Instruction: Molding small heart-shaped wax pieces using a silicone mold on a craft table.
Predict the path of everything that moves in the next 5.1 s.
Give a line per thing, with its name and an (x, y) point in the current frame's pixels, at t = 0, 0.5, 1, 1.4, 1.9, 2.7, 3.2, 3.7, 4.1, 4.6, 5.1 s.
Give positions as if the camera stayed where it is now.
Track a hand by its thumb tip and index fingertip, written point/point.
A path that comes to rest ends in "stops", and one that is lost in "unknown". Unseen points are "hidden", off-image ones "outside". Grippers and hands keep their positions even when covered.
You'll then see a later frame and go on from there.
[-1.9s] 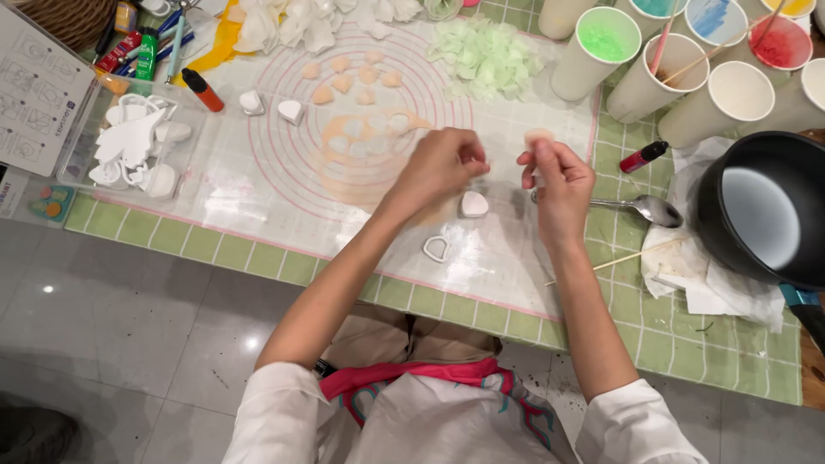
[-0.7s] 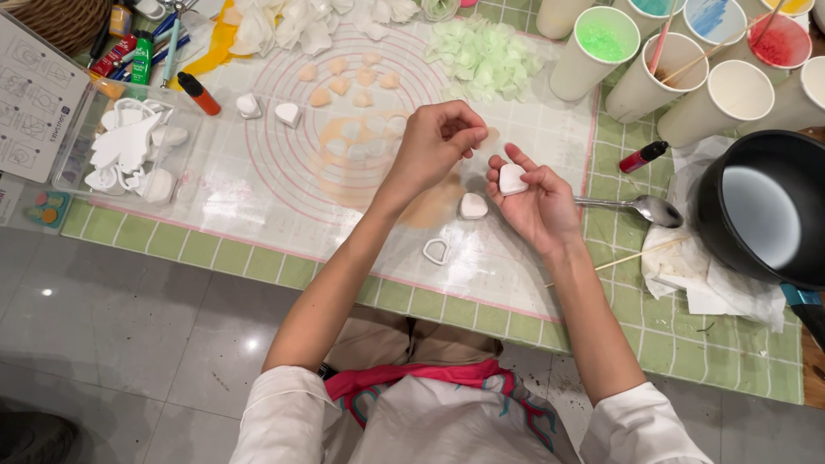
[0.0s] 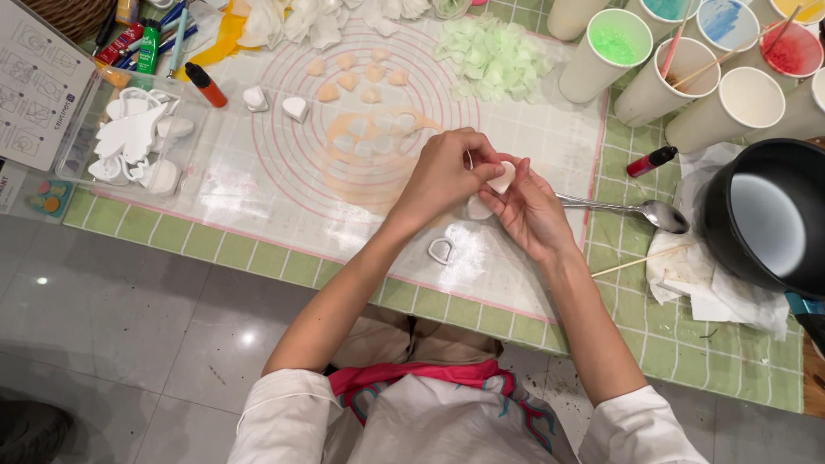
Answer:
white silicone petal mold half (cavity): (501, 178) (499, 174) (530, 154) (516, 157) (512, 169) (516, 178) (512, 178) (528, 173) (528, 167) (513, 162) (515, 170)
white silicone petal mold half (press): (478, 209) (478, 209) (478, 209) (489, 169) (509, 162) (516, 169) (510, 171) (527, 166) (527, 162) (505, 161) (498, 164)
thin peach wax petal: (501, 174) (499, 170) (530, 151) (516, 154) hidden hidden hidden hidden hidden hidden (517, 163)
left hand: (499, 170)/(494, 163) (495, 159)/(487, 152) (479, 212)/(493, 184) (494, 194)/(503, 152) (501, 181)/(517, 148) (523, 178)/(525, 153) (511, 174)/(522, 159) (540, 171)/(531, 153) (535, 165)/(536, 150) (500, 149)/(491, 119) (505, 170)/(503, 148)
right hand: (531, 159)/(493, 157) (518, 163)/(492, 150) (555, 151)/(532, 137) (540, 154)/(513, 141) (546, 155)/(505, 152) (523, 178)/(517, 160) (512, 181)/(516, 159) (537, 178)/(527, 155) (545, 166)/(526, 149) (531, 166)/(511, 140) (526, 167)/(511, 149)

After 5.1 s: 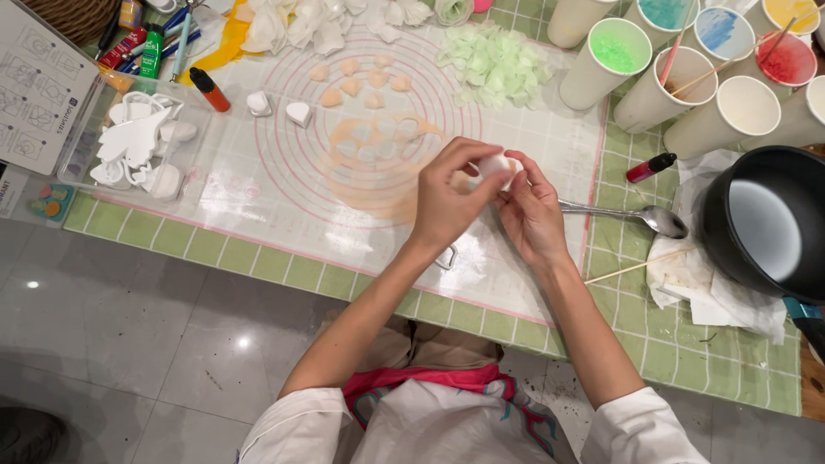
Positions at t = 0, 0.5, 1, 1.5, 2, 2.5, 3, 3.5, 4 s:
white silicone petal mold half (cavity): (511, 173) (514, 175) (527, 191) (523, 207) (528, 204) (538, 194) (534, 198) (532, 198) (543, 195)
white silicone petal mold half (press): (494, 166) (479, 182) (444, 160) (444, 166) (448, 165) (447, 180) (457, 184) (467, 187) (453, 179)
thin peach wax petal: (513, 166) (511, 172) (488, 159) (492, 167) (493, 166) (509, 173) (498, 177) (499, 176) (513, 170)
left hand: (500, 173)/(499, 151) (503, 179)/(508, 155) (482, 156)/(469, 165) (485, 167)/(477, 172) (486, 163)/(475, 169) (479, 179)/(483, 172) (487, 185)/(485, 182) (481, 182)/(475, 181) (489, 176)/(486, 178)
right hand: (521, 170)/(507, 152) (534, 170)/(513, 163) (508, 183)/(513, 192) (496, 187)/(499, 177) (499, 182)/(505, 172) (511, 173)/(505, 174) (505, 178)/(504, 174) (504, 177)/(504, 173) (517, 171)/(511, 170)

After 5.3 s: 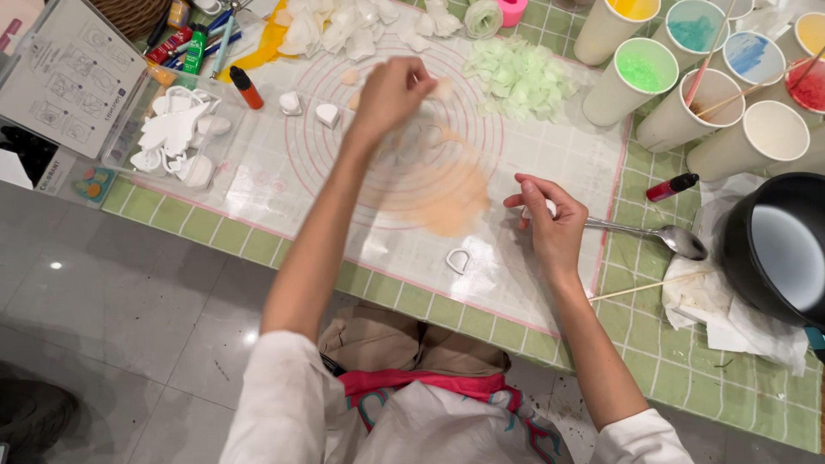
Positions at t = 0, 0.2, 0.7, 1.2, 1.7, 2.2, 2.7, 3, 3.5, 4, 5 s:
white silicone petal mold half (cavity): (548, 209) (545, 209) (555, 206) (556, 206) (537, 207) (443, 197) (418, 195) hidden hidden hidden hidden
white heart-shaped outline cutter: (458, 260) (458, 260) (458, 260) (458, 260) (459, 260) (374, 191) (379, 191) (380, 195) (381, 194) (382, 192) (387, 190)
thin peach wax petal: (442, 89) (438, 75) (434, 76) stops
left hand: (433, 83)/(423, 86) (430, 68)/(422, 68) (441, 91)/(428, 96) (521, 272)/(534, 240) (464, 278)/(455, 252) (379, 207)/(370, 181) (382, 206)/(376, 180) (388, 210)/(380, 185) (388, 207)/(378, 185) (382, 201)/(374, 184) (385, 207)/(366, 186)
right hand: (526, 183)/(515, 179) (523, 183)/(512, 181) (540, 178)/(526, 176) (568, 172)/(550, 174) (541, 175)/(526, 175) (414, 201)/(409, 184) (396, 203)/(389, 180) (398, 205)/(391, 197) (412, 204)/(393, 194) (408, 200)/(396, 200) (411, 204)/(397, 202)

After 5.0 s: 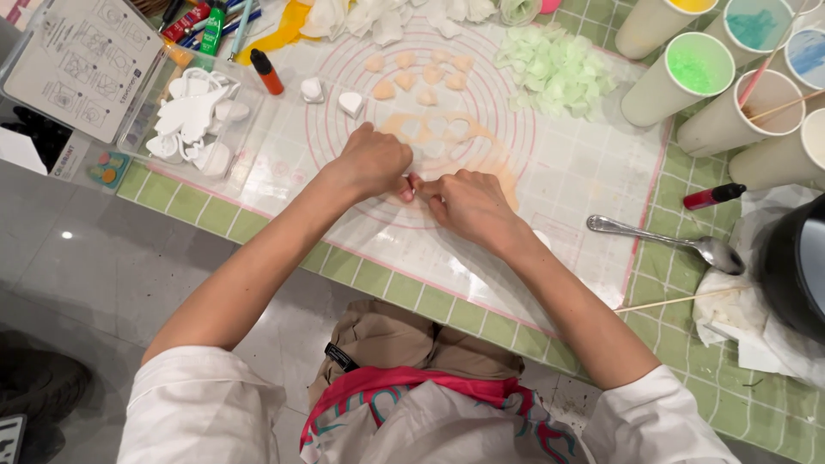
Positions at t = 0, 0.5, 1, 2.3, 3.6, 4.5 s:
white silicone petal mold half (cavity): hidden hidden (451, 202) (453, 200) (525, 223) (532, 214)
white heart-shaped outline cutter: (410, 183) (408, 182) (408, 185) (408, 191) (471, 203) (481, 200)
left hand: (406, 201)/(388, 178) (413, 198)/(394, 174) (405, 194)/(402, 177) (407, 196)/(411, 188) (478, 203)/(485, 191) (480, 193)/(479, 185)
right hand: (435, 200)/(420, 197) (439, 204)/(419, 171) (445, 207)/(423, 163) (448, 204)/(426, 174) (488, 212)/(486, 191) (498, 205)/(489, 202)

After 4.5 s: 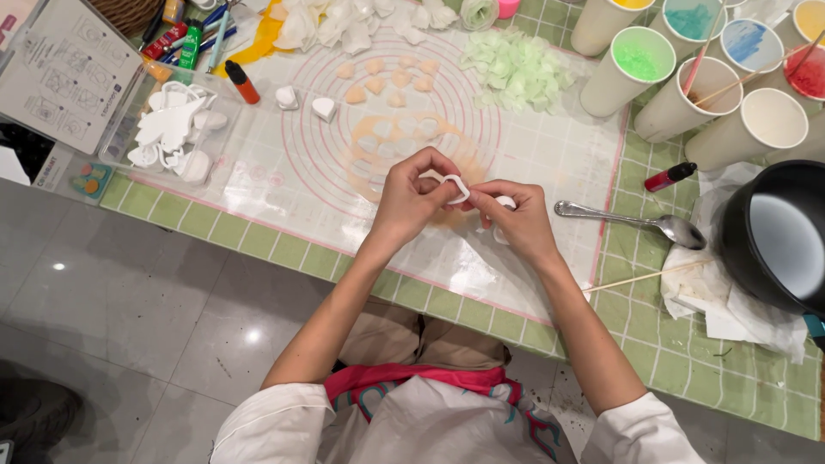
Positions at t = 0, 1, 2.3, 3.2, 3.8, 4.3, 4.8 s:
white silicone petal mold half (cavity): (505, 202) (508, 184) (513, 169) (527, 159) (526, 163) (529, 172) (534, 174)
white silicone petal mold half (press): (500, 233) (500, 233) (500, 233) (524, 152) (529, 158) (527, 166) (534, 167)
white heart-shaped outline cutter: (455, 189) (446, 249) stops
thin peach wax petal: (458, 191) (482, 167) (514, 166) hidden hidden hidden hidden
left hand: (455, 185)/(453, 177) (470, 166)/(467, 169) (508, 156)/(493, 153) (527, 166)/(525, 133) (527, 175)/(527, 143) (537, 188)/(536, 149) (547, 171)/(539, 160)
right hand: (473, 196)/(465, 193) (529, 167)/(496, 150) (537, 162)/(516, 152) (548, 157)/(527, 141) (563, 152)/(524, 142) (535, 175)/(527, 150) (542, 172)/(533, 156)

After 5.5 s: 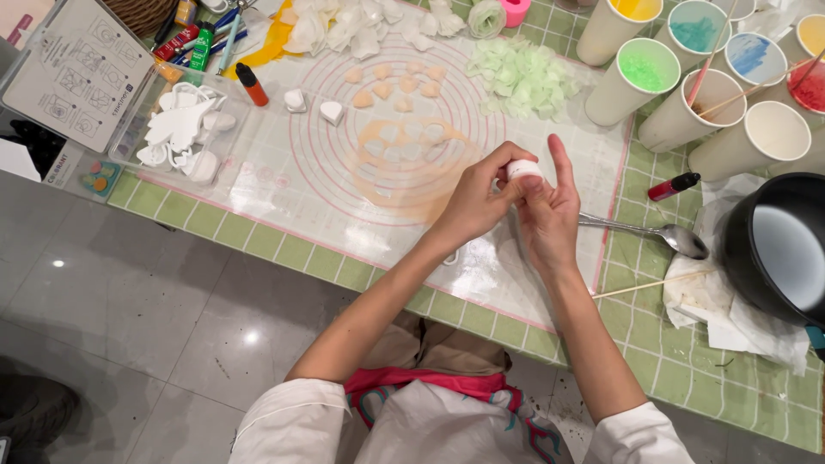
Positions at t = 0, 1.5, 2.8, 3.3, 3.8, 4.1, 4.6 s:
white silicone petal mold half (cavity): (525, 174) (517, 185) (550, 192) (535, 200) stops
white silicone petal mold half (press): (523, 168) (475, 166) (475, 188) stops
thin peach wax petal: hidden (519, 185) (504, 195) (499, 189) stops
left hand: (538, 181)/(533, 165) (478, 153)/(492, 141) (496, 196)/(489, 196) (494, 193)/(485, 193) (490, 195)/(481, 195) stops
right hand: (534, 179)/(554, 139) (543, 184)/(517, 168) (531, 175)/(526, 178) (506, 188)/(503, 184) (503, 193)/(505, 188) stops

